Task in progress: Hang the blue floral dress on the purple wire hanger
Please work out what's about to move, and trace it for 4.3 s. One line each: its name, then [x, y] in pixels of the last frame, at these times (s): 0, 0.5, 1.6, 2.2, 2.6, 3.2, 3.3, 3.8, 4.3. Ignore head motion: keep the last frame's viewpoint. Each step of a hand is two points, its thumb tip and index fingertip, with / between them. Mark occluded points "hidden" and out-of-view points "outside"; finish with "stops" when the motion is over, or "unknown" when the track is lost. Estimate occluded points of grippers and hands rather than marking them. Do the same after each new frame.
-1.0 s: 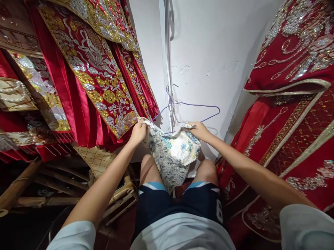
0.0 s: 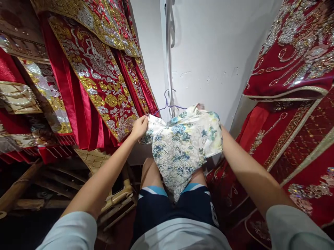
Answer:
blue floral dress: [180, 146] [176, 150] [162, 145] [168, 147] [162, 144] [167, 147] [167, 146] [171, 143] [169, 145]
purple wire hanger: [172, 108] [169, 112] [175, 110] [169, 118] stops
left hand: [147, 117]/[147, 123] [144, 124]/[144, 128] [147, 122]/[161, 128] [161, 157]/[156, 152] [166, 161]/[162, 154] [165, 162]/[162, 159] [162, 163]/[156, 159] [176, 163]/[179, 165] [177, 149]/[178, 147]
right hand: [197, 113]/[193, 118] [208, 116]/[202, 121] [192, 129]/[197, 114] [187, 136]/[190, 122] [171, 156]/[173, 164] [173, 155]/[176, 163] [173, 156]/[176, 164] [174, 148]/[176, 155] [174, 114]/[175, 119]

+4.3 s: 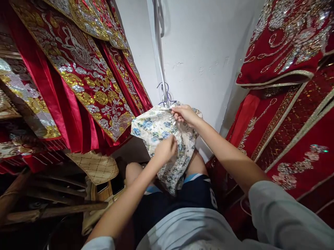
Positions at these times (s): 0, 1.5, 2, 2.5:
blue floral dress: [167, 139] [185, 155] [176, 170] [173, 158]
left hand: [175, 142]/[176, 140] [178, 142]/[179, 146] [170, 157]/[171, 149] [149, 155]/[147, 158]
right hand: [170, 107]/[172, 112] [205, 138]/[199, 141] [174, 156]/[174, 153] [189, 132]/[184, 128]

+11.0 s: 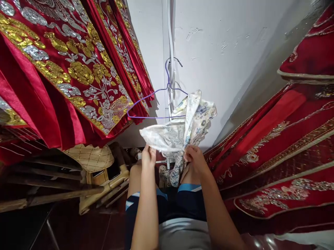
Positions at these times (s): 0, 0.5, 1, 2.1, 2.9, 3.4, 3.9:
blue floral dress: [183, 135] [185, 148] [180, 168] [172, 150] [180, 132] [171, 138] [174, 131]
purple wire hanger: [164, 101] [164, 101] [164, 101] [180, 102] [171, 84] [170, 91] [144, 85]
left hand: [150, 143]/[150, 140] [179, 150]/[180, 150] [158, 169]/[152, 174] [144, 109]/[152, 110] [137, 96]/[142, 97] unknown
right hand: [183, 150]/[189, 157] [174, 175]/[167, 154] [191, 142]/[184, 141] [189, 126]/[191, 129] unknown

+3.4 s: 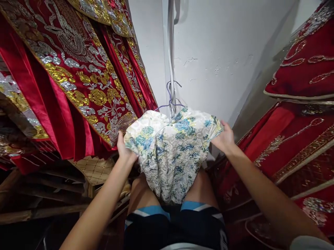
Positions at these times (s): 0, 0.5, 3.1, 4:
blue floral dress: [172, 149] [173, 143] [167, 149] [167, 144]
purple wire hanger: [171, 106] [147, 103] [170, 112] [170, 112]
right hand: [217, 118]/[207, 120] [211, 105]/[192, 103] [177, 167]/[182, 178] [173, 161]/[171, 168]

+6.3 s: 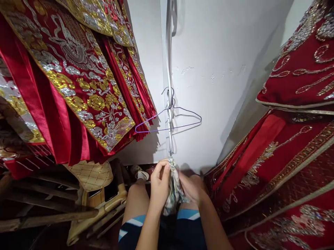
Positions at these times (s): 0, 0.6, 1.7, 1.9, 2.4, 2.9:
blue floral dress: [174, 187] [166, 176] [173, 161] [168, 163] [163, 166] [166, 168]
purple wire hanger: [169, 118] [169, 118] [188, 119] [183, 120] [180, 121] [182, 123]
left hand: [168, 165]/[170, 168] [140, 193]/[135, 203] [139, 142]/[134, 146] [133, 147]/[130, 150] [132, 139]/[129, 145] [142, 115]/[140, 118]
right hand: [177, 166]/[169, 177] [176, 140]/[172, 129] unknown

